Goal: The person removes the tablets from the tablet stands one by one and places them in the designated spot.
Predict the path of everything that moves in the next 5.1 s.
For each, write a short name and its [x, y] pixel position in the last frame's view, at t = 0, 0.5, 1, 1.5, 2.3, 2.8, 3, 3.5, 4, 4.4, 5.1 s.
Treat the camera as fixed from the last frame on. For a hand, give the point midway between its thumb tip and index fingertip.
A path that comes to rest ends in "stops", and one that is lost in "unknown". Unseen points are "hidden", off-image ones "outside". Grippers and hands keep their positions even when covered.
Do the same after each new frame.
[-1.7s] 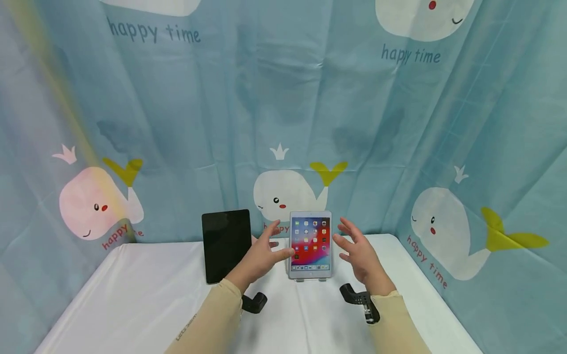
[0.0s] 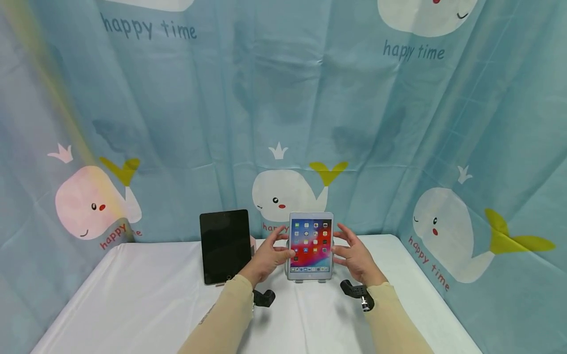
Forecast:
white tablet with colorful screen: [310, 246] [311, 246] [312, 248] [313, 248] [314, 248] [314, 250] [314, 252] [318, 259] [332, 268] [350, 276] [384, 293]
left hand: [283, 240] [288, 239] [285, 239] [286, 243] [286, 243] [287, 245] [287, 246] [290, 251] [304, 259] [322, 268] [355, 288]
right hand: [330, 237] [329, 237] [329, 238] [330, 240] [332, 240] [332, 241] [333, 243] [335, 247] [349, 254] [368, 262] [398, 279]

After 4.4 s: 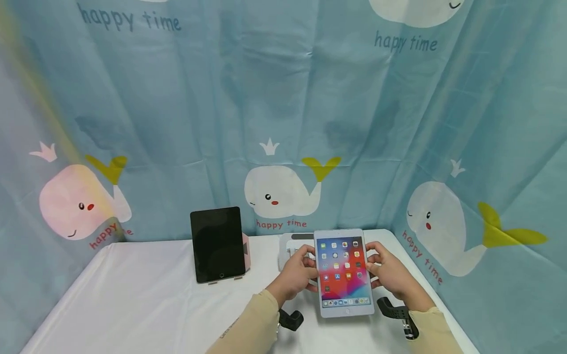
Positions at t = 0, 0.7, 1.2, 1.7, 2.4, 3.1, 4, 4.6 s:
white tablet with colorful screen: [343, 272] [376, 288] [385, 297] [384, 296] [381, 296] stops
left hand: [315, 265] [348, 284] [357, 293] [357, 291] [354, 292] [353, 293] [351, 292] [342, 287]
right hand: [361, 258] [391, 274] [398, 283] [396, 283] [392, 285] [391, 287] [397, 287] [391, 276]

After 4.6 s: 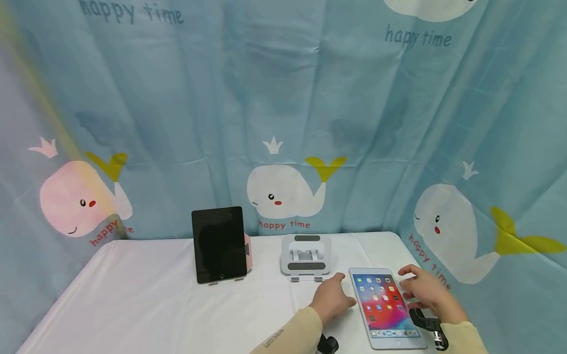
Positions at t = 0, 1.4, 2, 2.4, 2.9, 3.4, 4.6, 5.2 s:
left hand: [346, 292] [264, 272] [224, 271] [205, 270] [199, 268] [192, 255] [184, 246] [184, 246]
right hand: [396, 281] [324, 256] [292, 253] [278, 254] [266, 250] [252, 240] [236, 238] [235, 237]

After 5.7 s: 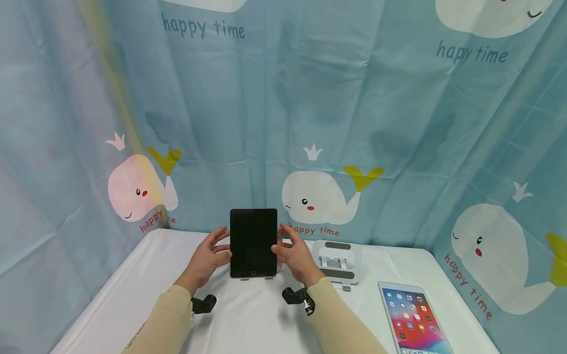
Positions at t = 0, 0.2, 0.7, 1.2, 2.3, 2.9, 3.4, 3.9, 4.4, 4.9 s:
black tablet: [253, 243] [253, 243] [253, 244] [253, 245] [254, 246] [254, 245] [257, 246] [265, 251] [271, 260] [280, 275]
left hand: [222, 241] [222, 239] [222, 237] [222, 237] [222, 238] [223, 236] [225, 236] [233, 240] [240, 248] [248, 261]
right hand: [270, 237] [270, 237] [268, 239] [269, 240] [271, 238] [272, 236] [275, 236] [283, 238] [290, 246] [301, 259]

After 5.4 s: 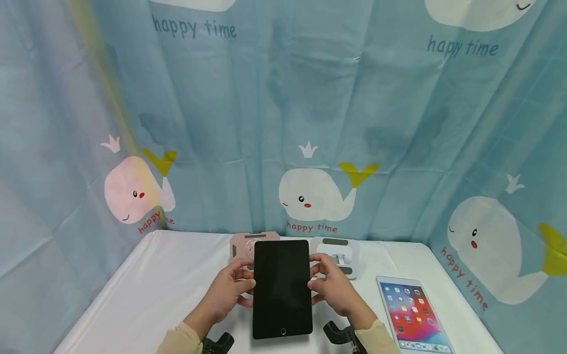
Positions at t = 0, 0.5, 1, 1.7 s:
black tablet: [282, 289] [284, 303] [288, 315] [287, 319]
left hand: [250, 273] [253, 288] [256, 302] [255, 308]
right hand: [302, 272] [305, 288] [308, 303] [306, 309]

